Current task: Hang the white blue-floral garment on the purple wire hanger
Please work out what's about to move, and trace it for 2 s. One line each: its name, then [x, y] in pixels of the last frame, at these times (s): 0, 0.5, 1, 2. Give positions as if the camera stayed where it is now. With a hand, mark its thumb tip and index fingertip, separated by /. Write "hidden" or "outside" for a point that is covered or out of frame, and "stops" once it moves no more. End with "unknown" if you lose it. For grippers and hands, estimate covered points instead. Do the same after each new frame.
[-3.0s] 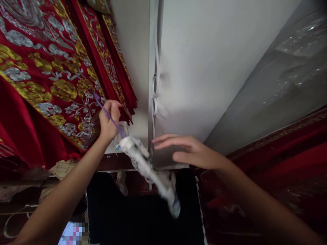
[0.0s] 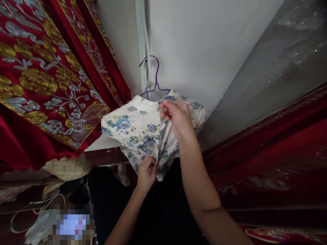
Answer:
white blue-floral garment: [150, 133] [151, 135] [148, 132] [156, 159]
left hand: [157, 163]/[155, 169] [160, 109]/[160, 108] [103, 126]/[109, 126] [147, 147]/[152, 150]
right hand: [162, 100]/[160, 109] [161, 110]/[158, 118] [158, 147]/[158, 153] [152, 146]/[152, 146]

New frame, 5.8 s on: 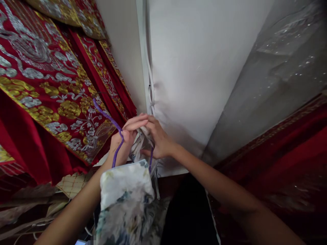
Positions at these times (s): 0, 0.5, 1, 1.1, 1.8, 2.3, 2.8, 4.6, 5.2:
white blue-floral garment: [129, 201] [110, 175] [146, 149] [145, 148] [141, 153] [150, 147] [153, 145] [170, 180] [149, 170]
purple wire hanger: [125, 144] [128, 123] [148, 101] [150, 105] [153, 118] stops
right hand: [141, 154]/[141, 123] [145, 134]/[146, 108] [159, 115]/[164, 95] [162, 117]/[168, 98] [154, 170]/[154, 175] [155, 179]/[155, 186] [158, 121]/[156, 127] [166, 165]/[158, 172] [165, 137]/[160, 136]

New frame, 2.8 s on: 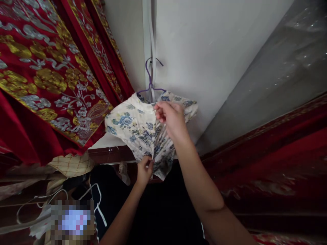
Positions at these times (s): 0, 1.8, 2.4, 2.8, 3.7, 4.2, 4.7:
white blue-floral garment: [151, 131] [165, 165] [145, 154] [151, 148] [152, 142] [163, 132] [154, 135]
purple wire hanger: [151, 89] [151, 89] [151, 89] [151, 89] [154, 98] [152, 89] [115, 94]
left hand: [155, 161]/[154, 165] [166, 165]/[168, 148] [126, 165]/[120, 170] [119, 137]/[120, 139] [126, 109]/[130, 102] [122, 99]/[118, 97] [123, 87]/[122, 93]
right hand: [158, 104]/[155, 110] [163, 150]/[154, 157] [163, 123]/[159, 122] [176, 126]/[168, 126] [181, 117]/[190, 95] [196, 95]/[189, 106] [146, 101]/[140, 107]

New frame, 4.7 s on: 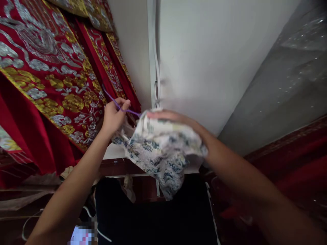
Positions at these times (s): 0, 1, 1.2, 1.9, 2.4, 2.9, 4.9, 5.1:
white blue-floral garment: [159, 148] [147, 142] [152, 152] [150, 155] [164, 147] [168, 144] [163, 187] [168, 178]
purple wire hanger: [124, 110] [162, 105] [160, 117] [163, 117] stops
left hand: [131, 104]/[130, 108] [126, 152]/[135, 148] [139, 167]/[138, 162] [140, 177]/[137, 170] [164, 186]/[164, 179] [169, 188]/[168, 190] [158, 169]/[163, 162] [161, 173]/[159, 184]
right hand: [151, 118]/[146, 122] [182, 127]/[187, 100] [182, 142]/[183, 115] [163, 169]/[165, 181] [165, 176]/[167, 189] [167, 156]/[165, 161] [157, 182]/[156, 181] [169, 163]/[163, 163]

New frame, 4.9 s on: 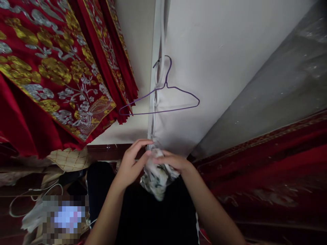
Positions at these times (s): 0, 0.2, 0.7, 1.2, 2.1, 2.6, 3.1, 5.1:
white blue-floral garment: [157, 173] [162, 165] [155, 149] [156, 142] [166, 141] [175, 141] [196, 164] [140, 138]
purple wire hanger: [165, 97] [165, 97] [165, 97] [165, 97] [169, 98] [164, 90] [176, 94] [157, 98]
left hand: [154, 156]/[160, 149] [155, 160]/[152, 170] [123, 151]/[124, 154] [124, 118]/[124, 121] [129, 100]/[132, 103] [143, 93]/[139, 103] [154, 109]/[152, 96] [137, 162]/[135, 155]
right hand: [152, 168]/[150, 168] [165, 150]/[160, 150] [183, 126]/[178, 124] [190, 132]/[186, 131] [217, 125]/[216, 114] unknown

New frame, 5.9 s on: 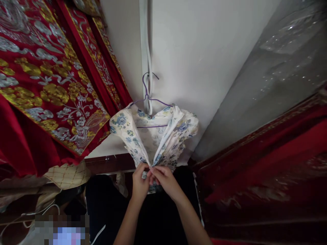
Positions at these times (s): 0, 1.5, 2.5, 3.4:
white blue-floral garment: [153, 140] [146, 140] [150, 172] [147, 151]
left hand: [151, 171]/[152, 172] [108, 144]/[108, 145] [138, 162]/[144, 160] [120, 125]/[123, 118]
right hand: [150, 167]/[149, 178] [153, 151]/[151, 160] [147, 152]/[145, 155] [166, 136]/[156, 129]

